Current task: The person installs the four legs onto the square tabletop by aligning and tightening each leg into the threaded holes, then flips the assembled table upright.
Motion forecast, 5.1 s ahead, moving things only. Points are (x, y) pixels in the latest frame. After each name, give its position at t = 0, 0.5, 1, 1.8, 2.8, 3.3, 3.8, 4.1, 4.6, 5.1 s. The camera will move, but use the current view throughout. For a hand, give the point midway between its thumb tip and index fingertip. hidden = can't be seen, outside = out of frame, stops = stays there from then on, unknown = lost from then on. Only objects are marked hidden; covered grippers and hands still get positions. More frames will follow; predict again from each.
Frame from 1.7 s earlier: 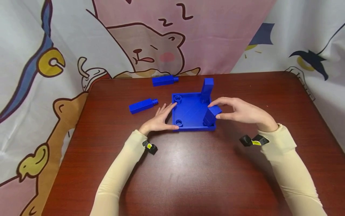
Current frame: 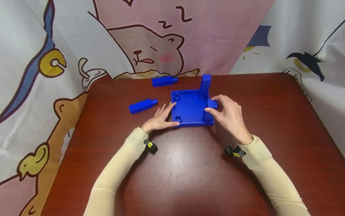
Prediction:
blue square table leg: (164, 81) (164, 81) (164, 81) (165, 82) (165, 82) (161, 80) (161, 75) (167, 80) (172, 87) (173, 89)
right hand: (213, 105) (218, 101) (221, 102) (216, 105) stops

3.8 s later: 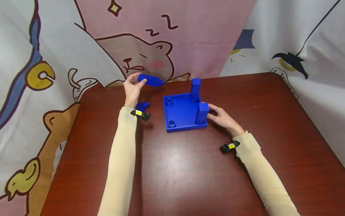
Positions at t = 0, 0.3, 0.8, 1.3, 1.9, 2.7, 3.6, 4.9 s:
blue square table leg: (151, 80) (157, 86) (162, 92) (164, 94) (165, 92) stops
left hand: (147, 77) (156, 81) (162, 85) (166, 87) (170, 85) (170, 84) (168, 85) (166, 85)

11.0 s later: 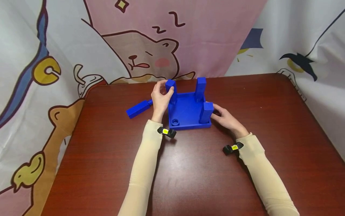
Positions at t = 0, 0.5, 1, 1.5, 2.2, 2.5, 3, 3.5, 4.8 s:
left hand: (174, 84) (174, 83) (173, 83) (177, 85) (177, 85) (176, 84) (173, 86) (159, 93) (131, 111)

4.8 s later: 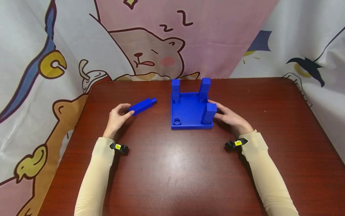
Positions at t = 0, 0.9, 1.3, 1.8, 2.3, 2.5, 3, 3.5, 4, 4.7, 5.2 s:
blue square table leg: (142, 107) (143, 104) (142, 103) (149, 103) (161, 106) (165, 107) (176, 112) (179, 112) stops
left hand: (135, 108) (136, 104) (137, 98) (143, 97) (159, 99) (164, 101) (177, 106) (183, 107) stops

